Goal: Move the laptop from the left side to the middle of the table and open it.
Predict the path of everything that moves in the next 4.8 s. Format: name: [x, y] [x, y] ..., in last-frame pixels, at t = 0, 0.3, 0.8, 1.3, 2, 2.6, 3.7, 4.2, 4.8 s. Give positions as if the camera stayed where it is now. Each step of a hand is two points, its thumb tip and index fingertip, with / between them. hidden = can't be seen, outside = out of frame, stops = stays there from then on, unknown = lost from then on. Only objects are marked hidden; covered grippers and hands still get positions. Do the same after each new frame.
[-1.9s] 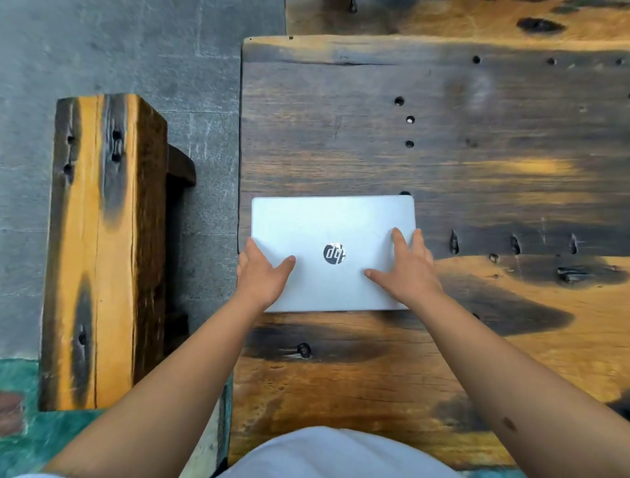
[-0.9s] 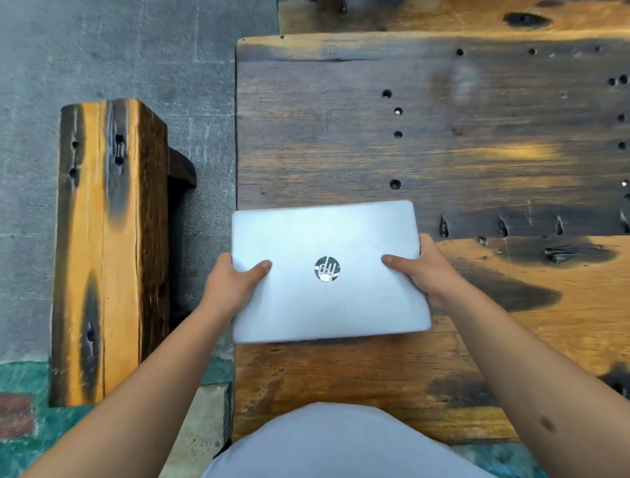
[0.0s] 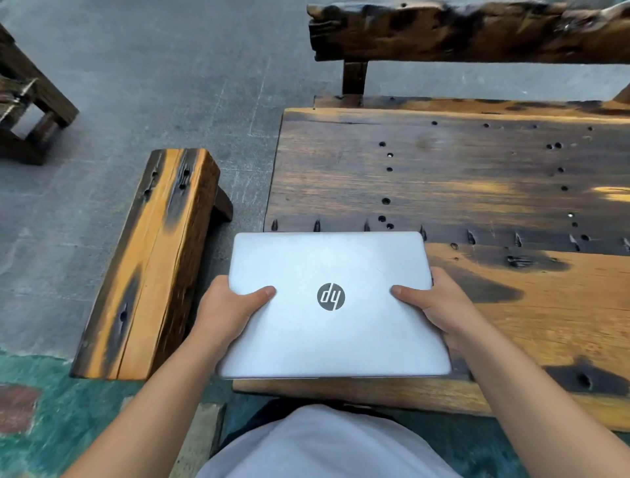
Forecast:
silver HP laptop: [332, 299] [339, 315] [389, 371] outside outside outside outside outside outside
left hand: [274, 287]/[255, 284] [279, 299]/[262, 296] [347, 313]/[337, 296] outside/[427, 438] outside outside outside outside outside
right hand: [390, 289]/[398, 276] [398, 307]/[404, 293] [457, 418]/[473, 399] outside outside outside outside outside outside

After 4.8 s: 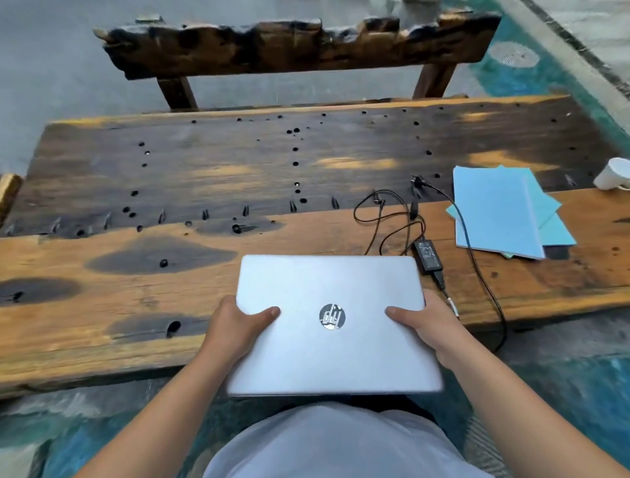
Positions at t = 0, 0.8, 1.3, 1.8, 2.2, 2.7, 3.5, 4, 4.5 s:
silver HP laptop: [333, 319] [334, 249] [312, 223] [300, 224] [296, 222] [296, 227] [296, 230] [295, 223] [295, 223]
left hand: [276, 308]/[263, 306] [288, 244]/[272, 246] [274, 217]/[260, 223] [266, 217]/[250, 226] [262, 217]/[244, 224] [263, 222]/[241, 227] [264, 228]/[240, 232] [256, 254]/[242, 253] [257, 256]/[238, 253]
right hand: [385, 309]/[390, 293] [375, 235]/[376, 227] [348, 213]/[351, 209] [330, 213]/[342, 215] [326, 212]/[345, 213] [329, 223]/[348, 217] [331, 226]/[350, 220] [336, 245]/[351, 236] [333, 252]/[355, 239]

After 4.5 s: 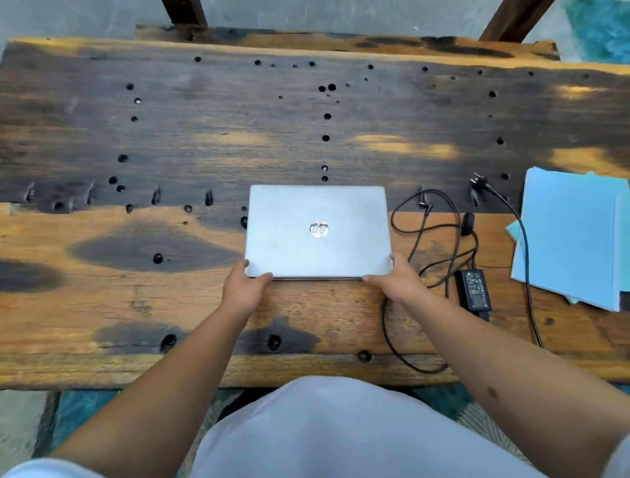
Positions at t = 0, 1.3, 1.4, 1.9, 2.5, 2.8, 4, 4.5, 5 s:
silver HP laptop: [319, 231] [320, 233] [320, 233] [321, 231] [320, 229] [314, 227] [318, 189] stops
left hand: [269, 272]/[246, 259] [292, 278]/[296, 283] [291, 278]/[296, 283] [289, 281]/[295, 284] [294, 274]/[295, 285] [293, 274]/[297, 285] [295, 275]/[296, 287] [295, 273]/[296, 285] [308, 258]/[291, 232]
right hand: [362, 277]/[389, 256] [320, 271]/[323, 271] [322, 270]/[323, 271] [328, 269]/[331, 267] [334, 228]/[340, 226] [324, 184]/[327, 184] [320, 83]/[326, 87] [322, 84]/[327, 87] [344, 217]/[352, 182]

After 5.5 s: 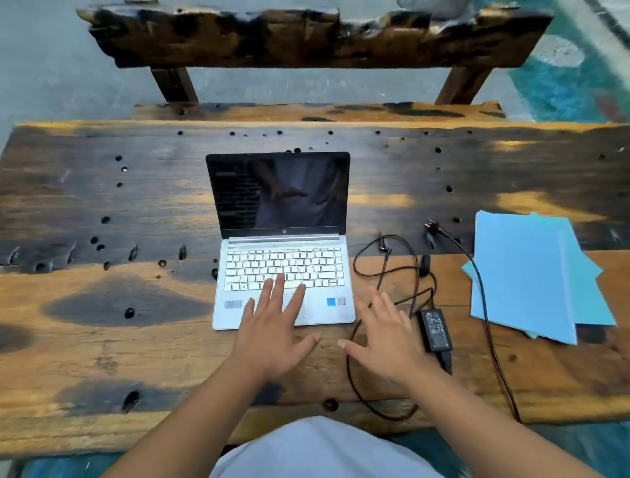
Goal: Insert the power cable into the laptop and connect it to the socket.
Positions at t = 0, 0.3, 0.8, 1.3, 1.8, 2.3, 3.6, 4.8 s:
black power cable with adapter: [433, 328] [433, 328] [433, 328] [432, 331] [431, 332] [408, 330] [408, 337] [431, 331]
left hand: [318, 330]/[301, 280] [348, 321]/[329, 273] [376, 288]/[359, 253] [352, 267]/[343, 244] [345, 261]/[339, 244] [344, 261]/[337, 244] [344, 260]/[338, 244] [354, 275]/[336, 243]
right hand: [339, 338]/[356, 291] [367, 324]/[382, 284] [402, 275]/[404, 264] [387, 250]/[390, 252] [378, 247]/[377, 243] [358, 247]/[354, 245] [358, 242]/[353, 238] [369, 275]/[383, 240]

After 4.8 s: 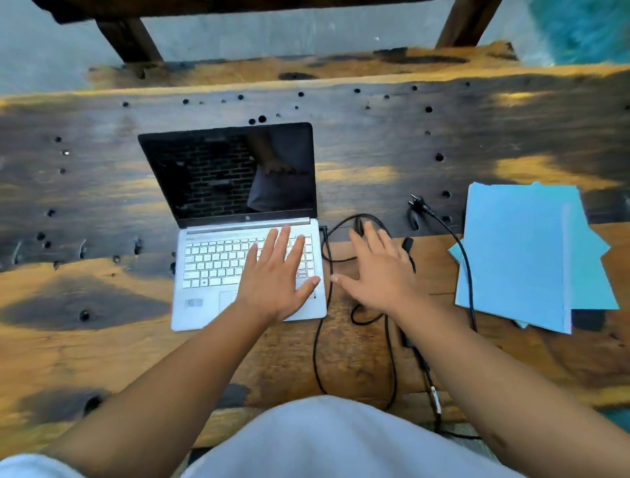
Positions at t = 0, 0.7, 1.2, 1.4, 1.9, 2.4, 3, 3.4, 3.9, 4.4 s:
black power cable with adapter: [402, 335] [402, 335] [402, 335] [402, 335] [402, 335] [413, 325] [441, 336] [444, 356] [436, 443] outside
left hand: [315, 274]/[298, 235] [363, 332]/[365, 272] [442, 321]/[441, 266] [458, 288]/[452, 244] [446, 233]/[427, 238] [444, 213]/[449, 220] [468, 270]/[478, 286] [488, 391]/[488, 407] outside outside
right hand: [332, 274]/[352, 229] [381, 352]/[424, 310] [454, 336]/[485, 311] [468, 301]/[492, 278] [460, 241]/[464, 244] [453, 229]/[447, 239] [476, 315]/[477, 325] [482, 427]/[466, 437] outside outside

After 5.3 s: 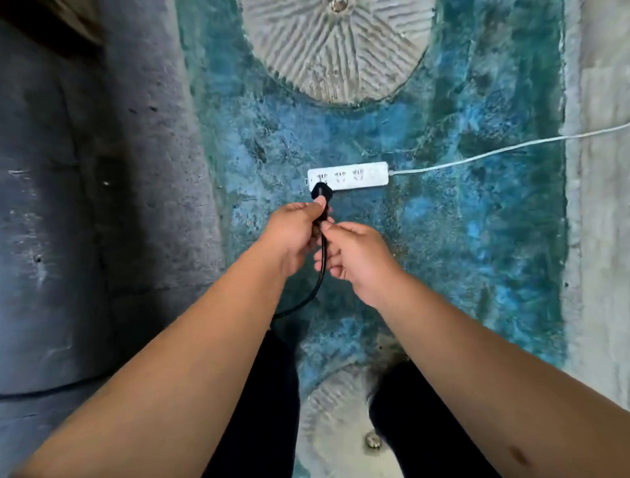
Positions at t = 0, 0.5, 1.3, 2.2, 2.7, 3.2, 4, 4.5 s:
black power cable with adapter: [322, 271] [308, 230] [306, 232] [315, 235] [312, 237] [308, 258] [298, 237] [298, 237]
white power strip: [348, 176] [348, 176] [344, 185] [348, 191] [347, 196] [347, 207] [359, 202] [359, 202]
left hand: [321, 200]/[328, 214] [317, 194]/[319, 203] [318, 196]/[320, 205] [319, 200]/[325, 207] [316, 205]/[318, 207] [319, 212]/[318, 225] [345, 157]/[321, 106] unknown
right hand: [320, 225]/[320, 241] [312, 209]/[317, 223] [338, 195]/[339, 173] [342, 191]/[347, 189] [341, 194]/[347, 194] [337, 204]/[341, 206] [356, 169]/[377, 116] unknown

